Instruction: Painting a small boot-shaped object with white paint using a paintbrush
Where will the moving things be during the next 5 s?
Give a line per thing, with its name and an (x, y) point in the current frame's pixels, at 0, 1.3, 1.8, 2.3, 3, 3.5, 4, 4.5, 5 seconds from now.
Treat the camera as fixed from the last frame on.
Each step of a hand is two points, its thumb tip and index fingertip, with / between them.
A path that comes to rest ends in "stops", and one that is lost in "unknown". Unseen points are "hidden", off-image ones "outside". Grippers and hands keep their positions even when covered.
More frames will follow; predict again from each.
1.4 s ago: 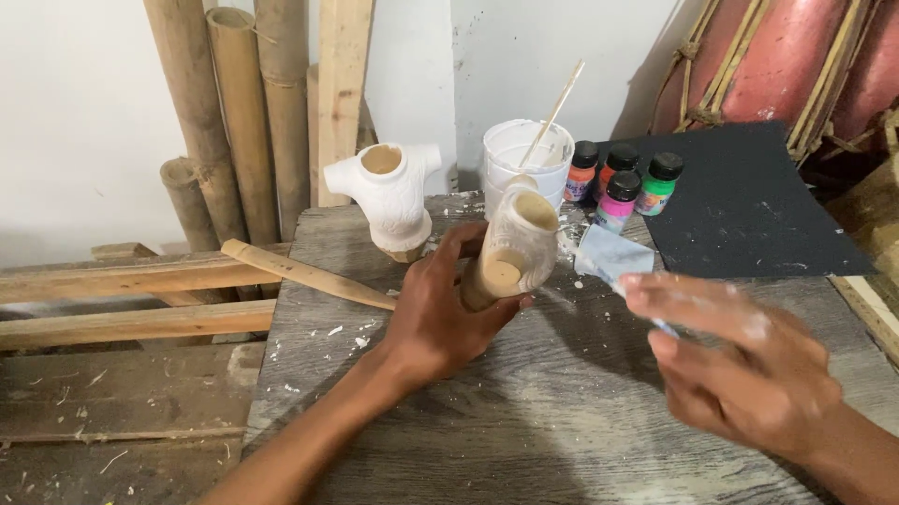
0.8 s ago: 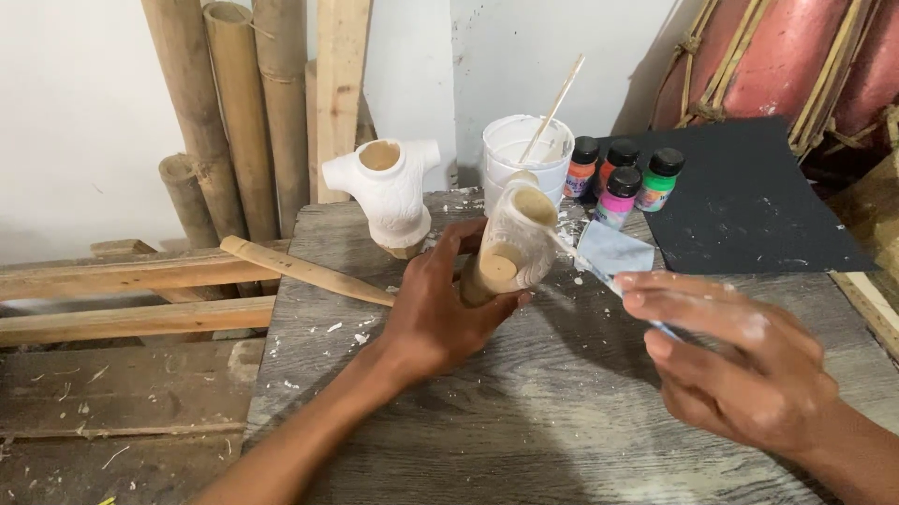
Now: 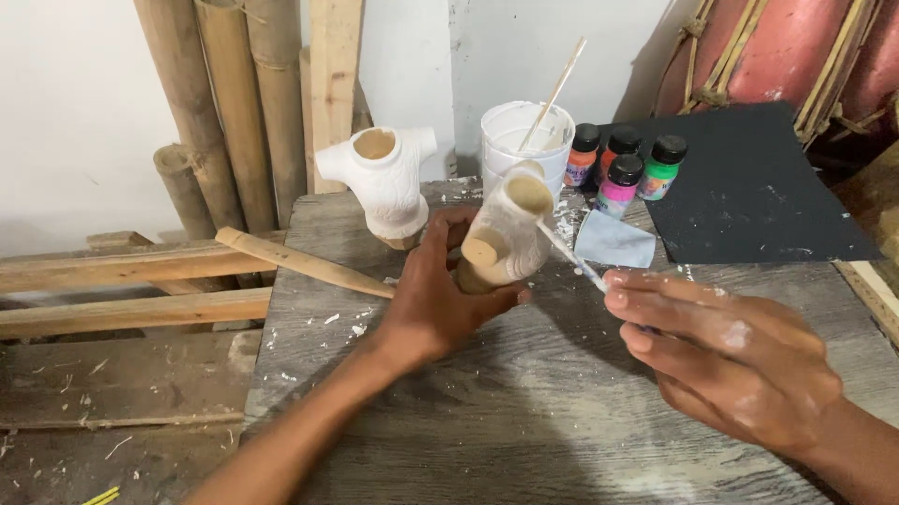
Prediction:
carved torso-shaped wooden piece, partly white: (506, 233) (509, 226) (520, 226) (518, 226) (525, 227) (527, 227) (525, 226) (522, 224) (516, 232)
thin blue paintbrush: (604, 286) (627, 277) (646, 295) (635, 284) (672, 276) (679, 279) (679, 294) (691, 245) (581, 95)
left hand: (526, 296)/(480, 221) (525, 289)/(493, 256) (526, 287)/(504, 236) (526, 286)/(507, 231) (524, 290)/(507, 229) (529, 288)/(513, 229) (528, 287)/(509, 227) (522, 286)/(493, 218) (510, 282)/(482, 220)
right hand: (639, 342)/(626, 329) (650, 296)/(628, 299) (665, 342)/(647, 324) (657, 310)/(646, 319) (680, 270)/(663, 291) (672, 276)/(668, 292) (673, 301)/(656, 304) (702, 255)/(712, 265) (588, 68)/(584, 73)

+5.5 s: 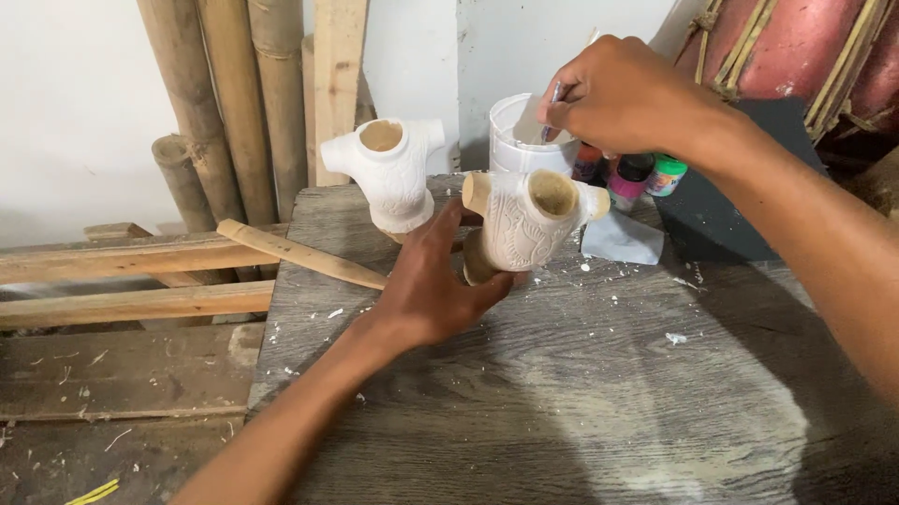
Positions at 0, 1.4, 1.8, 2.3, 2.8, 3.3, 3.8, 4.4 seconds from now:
thin blue paintbrush: (552, 112) (687, 129) (670, 170) (709, 185) (723, 191) (737, 196) stops
right hand: (548, 113)/(549, 140) (723, 125)/(745, 114) (729, 159)/(735, 130) (733, 180)/(771, 162) (719, 190)/(788, 176) (731, 187)/(804, 184) (728, 187)/(805, 185) (734, 186)/(815, 187)

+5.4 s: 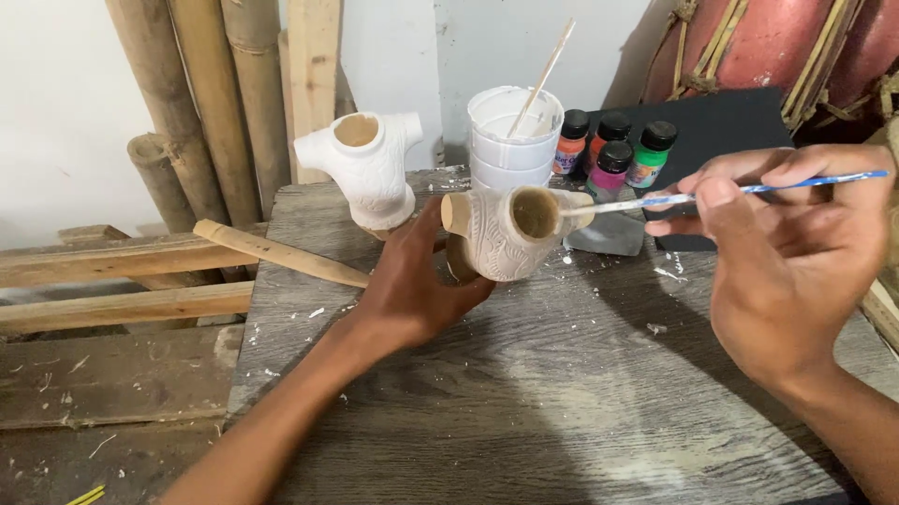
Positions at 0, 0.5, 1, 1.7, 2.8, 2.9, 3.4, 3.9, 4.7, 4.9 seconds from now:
carved torso-shaped wooden piece, partly white: (506, 234) (508, 237) (512, 239) (512, 239) (516, 244) stops
thin blue paintbrush: (722, 194) (733, 196) (735, 197) (737, 192) (729, 192) (731, 192) (736, 195) (726, 204) (728, 207) (731, 210)
left hand: (494, 276)/(480, 211) (495, 279)/(479, 224) (495, 283)/(472, 229) (496, 281)/(473, 233) (497, 286)/(478, 236) stops
right hand: (726, 178)/(791, 178) (739, 186)/(799, 184) (731, 179)/(789, 180) (732, 181)/(785, 183) (726, 183)/(778, 181) (726, 181)/(780, 180) (720, 189)/(777, 186) (722, 197)/(769, 198) stops

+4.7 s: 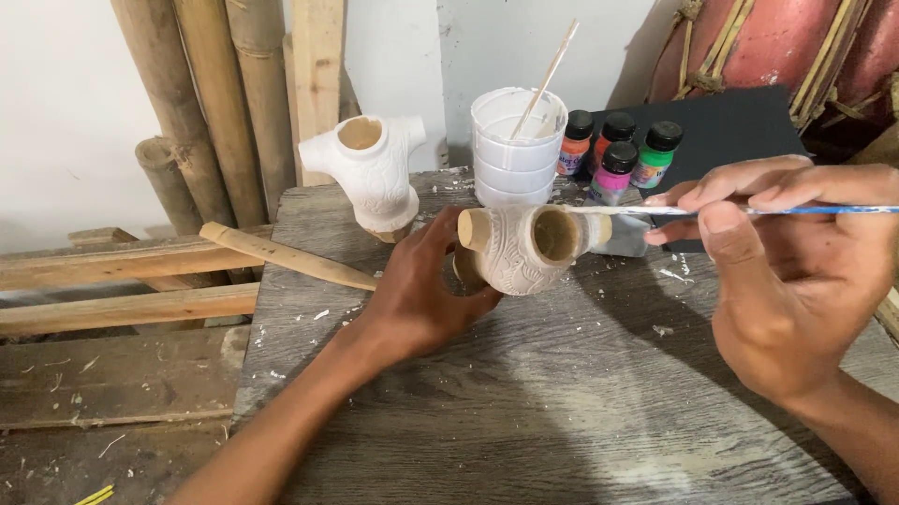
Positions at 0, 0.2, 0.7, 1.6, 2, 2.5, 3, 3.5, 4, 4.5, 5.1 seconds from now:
carved torso-shaped wooden piece, partly white: (524, 248) (525, 250) (523, 249) (516, 241) (515, 239) stops
thin blue paintbrush: (733, 209) (736, 212) (735, 208) (736, 226) (732, 240) (735, 241) (724, 252) (733, 241) (736, 236) (741, 225) (616, 77)
left hand: (498, 293)/(484, 238) (498, 289)/(486, 236) (500, 292)/(487, 236) (501, 283)/(485, 230) (501, 284)/(485, 232) (502, 283)/(486, 228) (505, 281)/(487, 226) (503, 282)/(487, 226) (505, 281)/(488, 225) (503, 282)/(481, 225) (498, 281)/(478, 215)
right hand: (724, 204)/(779, 196) (728, 203)/(781, 198) (737, 197)/(768, 200) (728, 214)/(769, 215) (721, 230)/(761, 228) (730, 232)/(765, 230) (705, 241)/(762, 243) (730, 228)/(773, 226) (724, 217)/(772, 221) (723, 213)/(775, 212) (615, 67)/(624, 57)

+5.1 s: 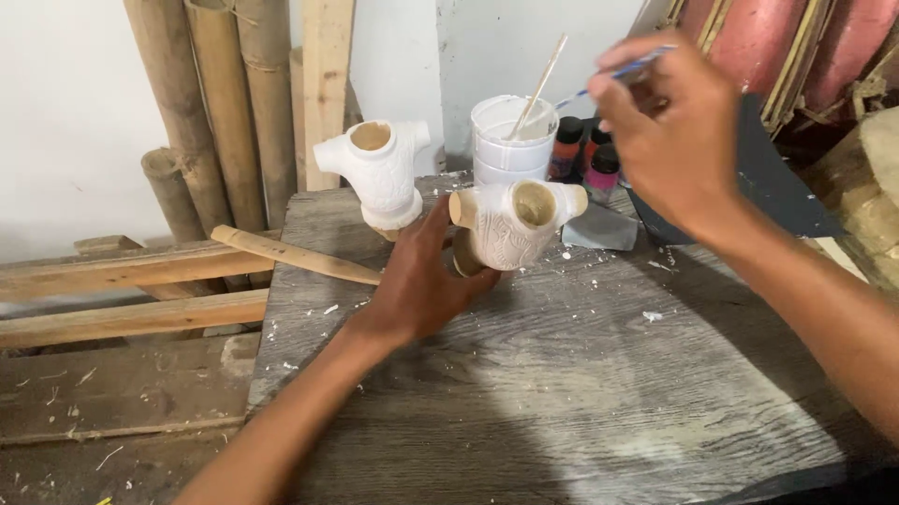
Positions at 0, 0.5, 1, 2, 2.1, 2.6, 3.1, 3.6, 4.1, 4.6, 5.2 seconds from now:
thin blue paintbrush: (601, 83) (529, 102) (557, 60) (632, 66) (637, 81) (701, 179) (692, 204) (701, 205) (695, 210) (697, 212) (668, 210)
right hand: (600, 74)/(607, 65) (519, 118)/(523, 139) (573, 14)/(559, 37) (672, 36)/(656, 48) (682, 55)/(665, 63) (750, 162)/(767, 142) (698, 192)/(727, 185) (709, 194)/(731, 185) (704, 196)/(725, 190) (709, 191)/(731, 193) (677, 199)/(710, 195)

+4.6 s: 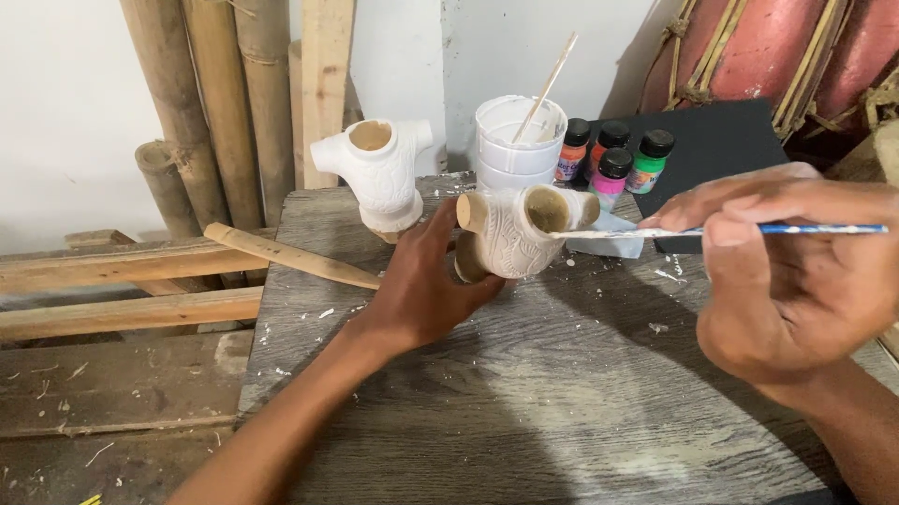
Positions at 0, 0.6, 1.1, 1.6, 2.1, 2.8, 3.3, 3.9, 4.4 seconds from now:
thin blue paintbrush: (718, 231) (688, 229) (672, 227) (693, 235) (693, 236) (688, 245) (731, 217) (550, 94) (520, 111)
right hand: (732, 210)/(757, 212) (699, 219)/(735, 215) (691, 228)/(716, 218) (713, 236)/(750, 228) (708, 233)/(741, 226) (705, 233)/(732, 227) (732, 204)/(767, 206) (551, 80)/(557, 89) (537, 114)/(518, 144)

